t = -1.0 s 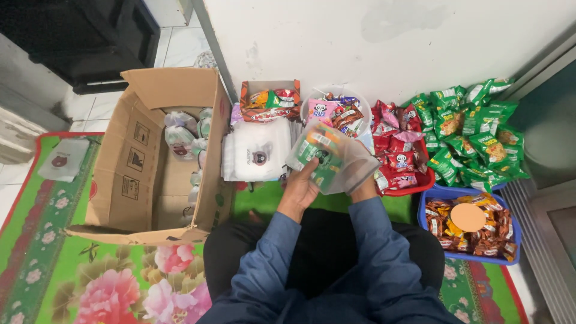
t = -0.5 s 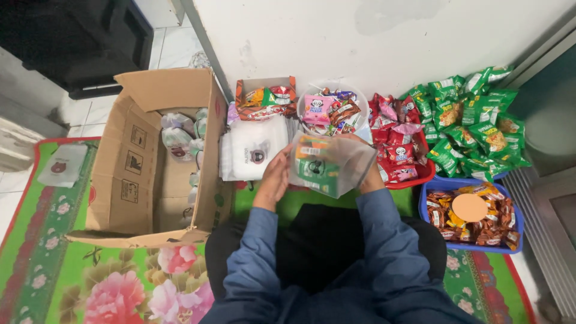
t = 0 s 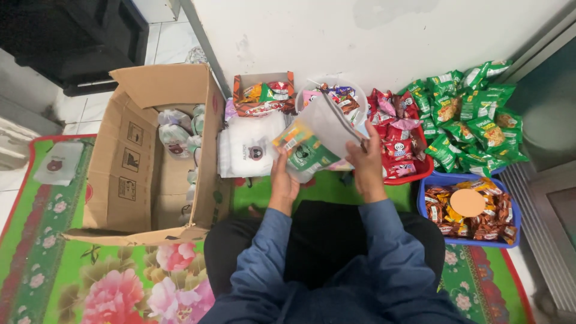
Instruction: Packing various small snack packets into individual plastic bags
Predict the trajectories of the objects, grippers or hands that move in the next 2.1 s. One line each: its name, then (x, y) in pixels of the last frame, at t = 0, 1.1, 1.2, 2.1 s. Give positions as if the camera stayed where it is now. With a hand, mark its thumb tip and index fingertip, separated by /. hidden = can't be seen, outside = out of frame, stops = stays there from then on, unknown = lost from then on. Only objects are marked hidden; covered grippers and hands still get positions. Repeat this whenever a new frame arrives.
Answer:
translucent plastic bag with green and orange snack packet: (317, 140) (309, 136) (296, 137) (282, 133)
left hand: (285, 147)/(287, 143) (287, 137)/(274, 132) (276, 136)/(267, 131) (256, 129)/(265, 124)
right hand: (345, 139)/(363, 123) (340, 147)/(345, 147) (324, 152)/(330, 151) (350, 93)/(349, 87)

